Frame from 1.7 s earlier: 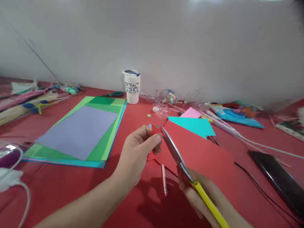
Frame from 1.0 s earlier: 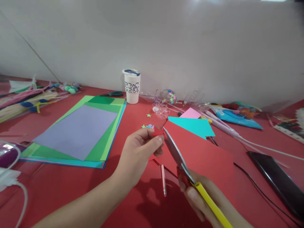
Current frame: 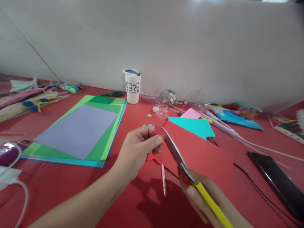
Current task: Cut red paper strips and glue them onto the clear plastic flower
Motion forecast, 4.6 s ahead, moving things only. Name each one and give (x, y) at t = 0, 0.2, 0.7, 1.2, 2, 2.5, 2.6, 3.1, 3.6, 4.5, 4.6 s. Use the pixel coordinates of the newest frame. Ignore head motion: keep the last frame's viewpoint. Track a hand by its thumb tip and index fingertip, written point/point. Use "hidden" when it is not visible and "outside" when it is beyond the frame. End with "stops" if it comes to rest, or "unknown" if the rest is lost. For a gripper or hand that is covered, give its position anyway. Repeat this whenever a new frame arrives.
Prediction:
yellow and red handled scissors: (191, 179) (191, 179) (190, 178) (197, 171) (206, 161) (207, 159) (208, 159) (205, 160) (204, 159) (211, 157) (208, 156)
small red paper star: (159, 132) (159, 132) (158, 131) (157, 131) (172, 151) (184, 168) (185, 169) (185, 171) stops
left hand: (162, 137)/(158, 139) (162, 136)/(159, 139) (163, 136)/(157, 136) (162, 135)/(156, 138) (174, 150)/(173, 155) (185, 169)/(180, 171) (185, 169)/(180, 172) (184, 169)/(179, 169) (186, 169)/(180, 168) (186, 171)/(181, 169) (186, 172)/(181, 169)
right hand: (187, 184)/(184, 194) (187, 185)/(186, 194) (182, 179)/(191, 195) unknown

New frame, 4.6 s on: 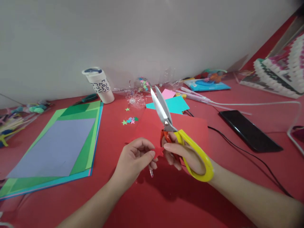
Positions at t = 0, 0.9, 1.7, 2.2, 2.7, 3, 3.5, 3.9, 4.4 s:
yellow and red handled scissors: (174, 131) (170, 133) (171, 137) (169, 136) (174, 130) (171, 129) (176, 120) (176, 115) (167, 130)
small red paper star: (159, 151) (157, 149) (158, 153) (159, 156) (160, 151) (158, 149) (127, 119) hidden hidden
large red paper sheet: (181, 129) (181, 129) (181, 129) (181, 129) (181, 129) (181, 129) (181, 129) (181, 129) (163, 136)
left hand: (158, 152)/(154, 151) (153, 150)/(155, 151) (157, 151)/(153, 152) (158, 154)/(153, 150) (159, 151)/(155, 150) (157, 146)/(154, 147) (126, 115)/(126, 115) (131, 136)/(130, 125) (130, 144)/(136, 142)
right hand: (162, 146)/(166, 152) (159, 144)/(168, 160) (159, 149)/(165, 155) (159, 150)/(164, 155) (162, 144)/(165, 148) (161, 141)/(169, 153) (164, 130)/(172, 145) (166, 126)/(175, 143) (170, 135)/(173, 136)

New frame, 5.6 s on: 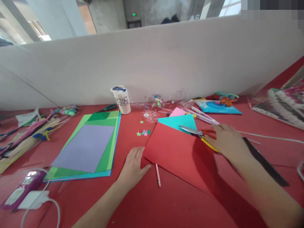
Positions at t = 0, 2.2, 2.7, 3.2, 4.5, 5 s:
pink pencil: (158, 175) hidden (174, 158) (169, 176) (182, 150) (181, 138)
large red paper sheet: (180, 155) hidden (188, 159) (185, 162) (168, 187) (167, 183)
left hand: (147, 163)/(145, 148) (150, 182)/(157, 167) (137, 173)/(142, 179) (146, 154)/(149, 157) (143, 178)/(149, 166) (143, 173)/(148, 160)

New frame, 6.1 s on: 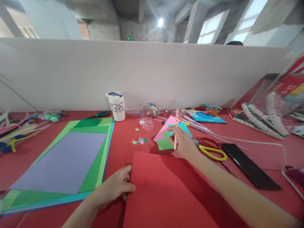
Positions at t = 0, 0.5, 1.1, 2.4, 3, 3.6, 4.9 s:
pink pencil: (176, 128) (168, 154) (166, 152) (163, 139) (192, 129) (166, 165) (184, 170)
large red paper sheet: (171, 191) (176, 190) (183, 190) (178, 190) stops
turquoise paper sheet: (183, 130) (173, 136) (173, 136) (177, 132) (179, 133) (172, 139) (172, 139)
left hand: (138, 191)/(145, 173) (141, 184)/(144, 173) (140, 175)/(141, 172) (174, 214)/(164, 184) (173, 211)/(162, 185) (177, 221)/(164, 188) unknown
right hand: (170, 138)/(167, 134) (162, 155)/(164, 159) (162, 154)/(163, 156) (162, 144)/(158, 144) (184, 137)/(179, 133) (157, 167)/(156, 166) (159, 173)/(159, 173)

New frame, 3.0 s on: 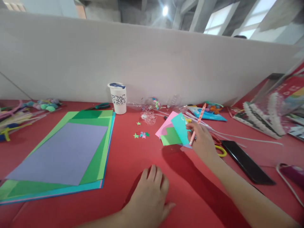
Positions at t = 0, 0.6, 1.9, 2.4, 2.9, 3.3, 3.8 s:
pink pencil: (198, 124) (170, 160) (187, 165) (188, 161) (190, 163) (191, 162) (188, 161)
turquoise paper sheet: (182, 129) (174, 134) stops
larger red paper star cutout: hidden (152, 163) hidden (156, 169) stops
left hand: (175, 203)/(164, 178) (178, 211)/(166, 181) unknown
right hand: (188, 132)/(183, 129) (161, 161)/(159, 160) (161, 167)/(162, 167) (163, 164)/(164, 168) stops

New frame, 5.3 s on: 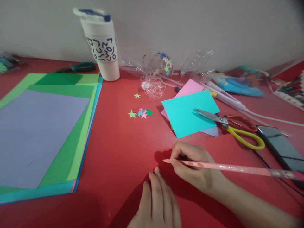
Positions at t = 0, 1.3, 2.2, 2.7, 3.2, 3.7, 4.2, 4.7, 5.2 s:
pink pencil: (230, 168) (219, 170) (228, 175) (233, 174) (233, 176) (231, 183) (230, 176) (231, 173) (231, 178)
right hand: (175, 157)/(179, 165) (168, 160)/(169, 166) (173, 157)/(175, 166) (176, 156)/(178, 164) (176, 158)/(179, 167) (171, 163)/(174, 173) (170, 160)/(173, 170) (172, 163)/(176, 171) (171, 163)/(175, 171)

